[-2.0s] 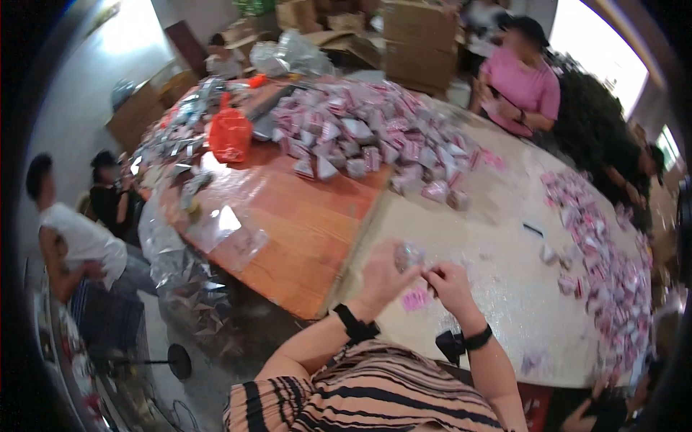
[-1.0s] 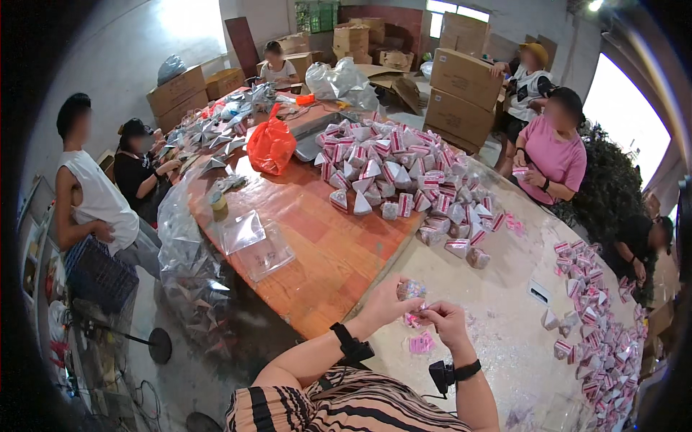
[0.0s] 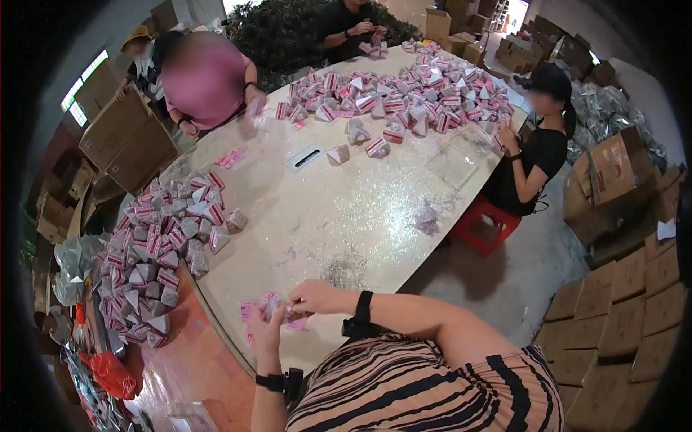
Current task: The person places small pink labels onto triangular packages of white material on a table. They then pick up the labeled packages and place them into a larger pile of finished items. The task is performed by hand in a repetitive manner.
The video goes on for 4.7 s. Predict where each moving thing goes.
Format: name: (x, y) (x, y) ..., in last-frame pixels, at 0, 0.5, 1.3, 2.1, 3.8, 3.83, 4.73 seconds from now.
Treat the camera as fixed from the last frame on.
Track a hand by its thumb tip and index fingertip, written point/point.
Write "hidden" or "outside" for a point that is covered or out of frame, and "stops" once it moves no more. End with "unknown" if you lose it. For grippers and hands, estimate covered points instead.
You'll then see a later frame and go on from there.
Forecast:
triangular package with pink header: (274, 307) (423, 111) hidden hidden hidden hidden hidden
small pink label: hidden hidden hidden (294, 313) (276, 298) stops
left hand: (282, 308)/(271, 303) (152, 310)/(147, 314) (297, 337)/(286, 331) (303, 319)/(297, 319) (294, 305)/(283, 302) (291, 304)/(281, 303) (271, 295)/(277, 295)
right hand: (294, 309)/(299, 308) (428, 126)/(429, 123) (331, 238)/(334, 237) (334, 245)/(337, 243) (347, 268)/(344, 266) (347, 269)/(344, 267) (342, 271)/(345, 269)

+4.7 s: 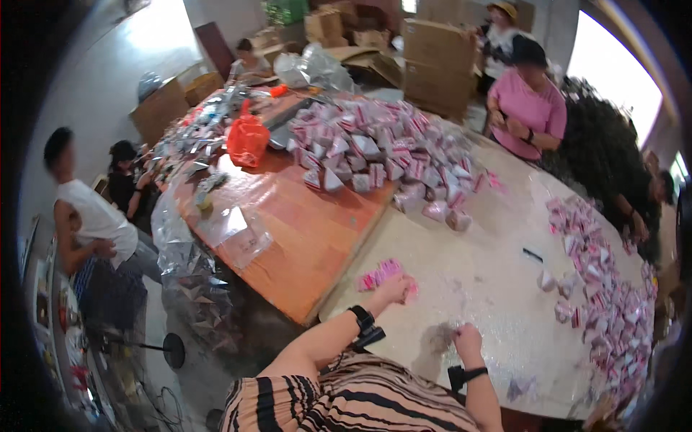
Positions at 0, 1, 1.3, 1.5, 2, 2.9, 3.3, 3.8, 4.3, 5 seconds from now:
small pink label: (411, 287) (412, 286) (412, 288) (412, 290) (417, 284) (428, 290) hidden hidden hidden hidden
left hand: (412, 282)/(413, 287) (407, 272)/(413, 279) (407, 274)/(411, 281) (413, 277)/(415, 285) (418, 294)/(416, 294) (424, 295)/(421, 294) (421, 287)/(418, 288) (441, 292)/(440, 294) (439, 299)/(438, 300) (456, 299)/(455, 295)
right hand: (453, 334)/(455, 335) (419, 300)/(419, 298) (419, 301)/(418, 301) (423, 295)/(420, 295) (431, 296)/(428, 295) (442, 300)/(438, 293) (592, 324)/(599, 326) (453, 296)/(449, 289) (452, 307)/(450, 305) (466, 306)/(461, 303)

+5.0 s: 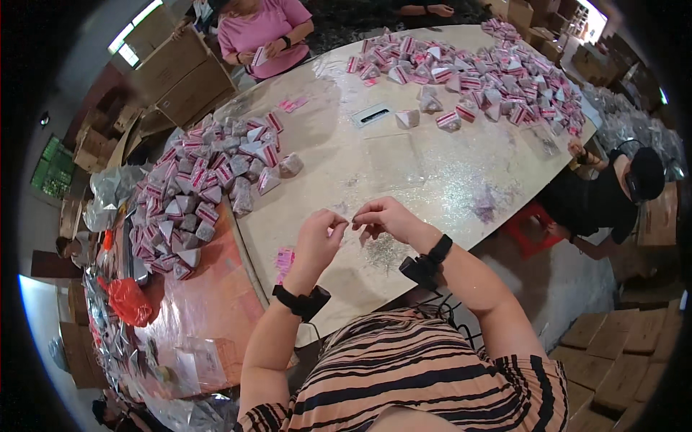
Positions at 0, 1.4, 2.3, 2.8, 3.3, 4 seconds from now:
clear plastic tray of strings: (544, 140) (544, 140) (527, 159) (463, 170) (438, 168) (438, 168)
small pink label: hidden (395, 213) (405, 220) (408, 222) hidden hidden
left hand: (345, 225)/(342, 223) (378, 221)/(376, 223) (381, 220)/(382, 220) (385, 223)/(386, 222) (379, 234)/(377, 233) (329, 284)/(329, 280)
right hand: (360, 219)/(355, 221) (531, 169)/(540, 161) (524, 181)/(525, 184) (476, 201)/(481, 204) (425, 214)/(421, 201) (343, 272)/(340, 273)

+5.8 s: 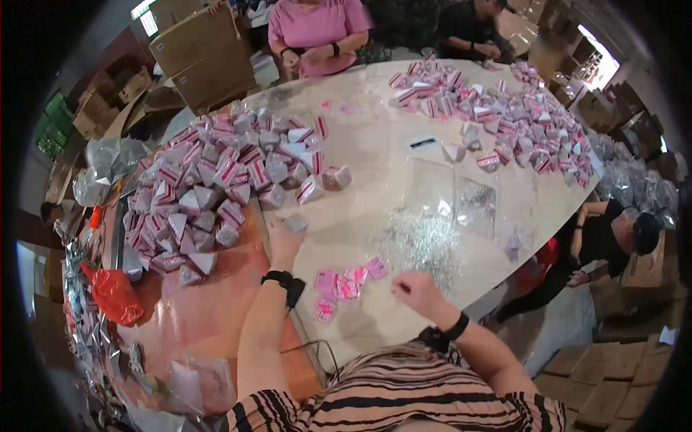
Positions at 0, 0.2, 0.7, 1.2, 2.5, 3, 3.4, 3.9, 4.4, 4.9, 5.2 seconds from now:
triangular package with pink header: (293, 225) (339, 240) (359, 252) (355, 255) (366, 265) (370, 260) (397, 288) (529, 182) (512, 292) stops
left hand: (301, 230)/(288, 220) (333, 234)/(332, 233) (355, 244)/(354, 243) (359, 249)/(344, 242) (360, 258)/(353, 251) (368, 258)/(355, 246) (370, 274)/(358, 262) (320, 270)/(313, 265) (300, 206)/(289, 187) (309, 195)/(299, 177) (308, 200)/(300, 178)
right hand: (397, 287)/(399, 285) (391, 263)/(393, 261) (380, 263)/(385, 261) (380, 263)/(385, 263) (376, 272)/(380, 270) (381, 270)/(383, 269) (399, 278)/(398, 278) (518, 196)/(524, 188) (437, 286)/(440, 274) (430, 241)/(431, 242) (423, 239)/(422, 240)

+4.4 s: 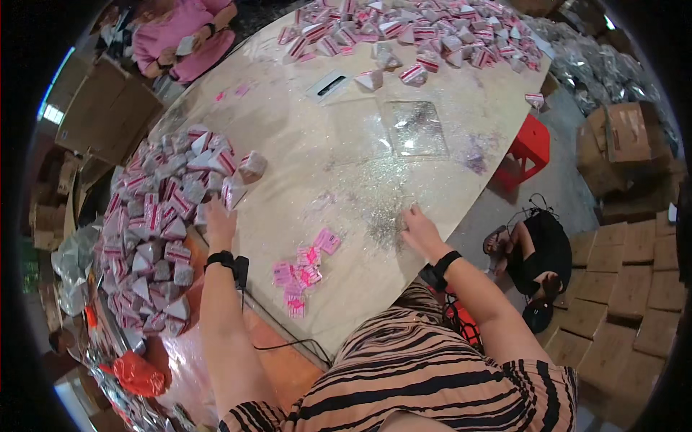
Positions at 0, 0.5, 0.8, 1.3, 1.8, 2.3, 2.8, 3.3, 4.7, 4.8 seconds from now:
triangular package with pink header: (232, 191) (236, 187) (237, 195) (282, 220) (279, 224) (279, 224) (279, 224) (279, 224) (275, 220) (279, 219)
left hand: (233, 212)/(215, 199) (237, 197)/(220, 184) (237, 202)/(220, 186) (297, 225)/(278, 206) (362, 225)/(364, 223) (353, 231)/(356, 229) (357, 231)/(359, 229) (341, 247)/(343, 253) (278, 227)/(259, 204) (283, 227)/(269, 204)
right hand: (403, 231)/(401, 216) (377, 185)/(379, 185) (368, 187)/(368, 187) (385, 201)/(388, 201) (368, 232)/(375, 229) (453, 193)/(454, 190) (383, 240)/(385, 230) (358, 255)/(364, 252) (401, 236)/(401, 233) (399, 234)/(399, 233)

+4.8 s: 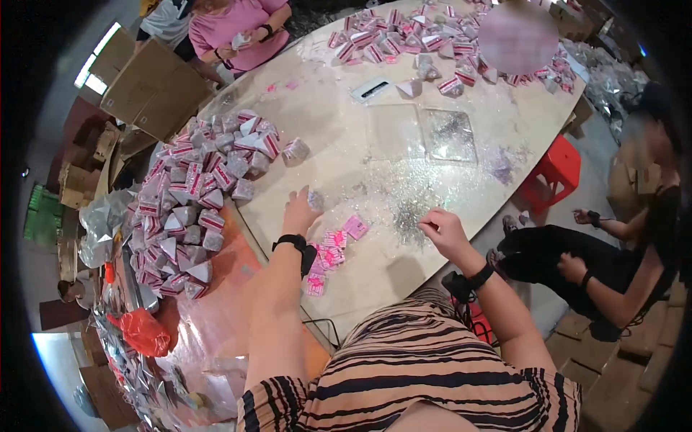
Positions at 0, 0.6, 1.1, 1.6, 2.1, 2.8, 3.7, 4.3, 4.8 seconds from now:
triangular package with pink header: (314, 201) (306, 230) (344, 266) (369, 260) (370, 256) (370, 266) (362, 255) (349, 246) (346, 235)
left hand: (316, 211)/(306, 188) (311, 242)/(297, 222) (348, 276)/(340, 262) (348, 245)/(346, 237) (348, 246)/(346, 247) (352, 257)/(366, 246) (364, 254)/(358, 245) (346, 252)/(340, 243) (331, 245)/(333, 237)
right hand: (422, 227)/(423, 226) (374, 219)/(376, 219) (358, 212)/(357, 214) (363, 231)/(359, 232) (362, 235)/(360, 239) (360, 255)/(361, 259) (376, 252)/(380, 248) (381, 244)/(382, 240) (374, 244)/(375, 241)

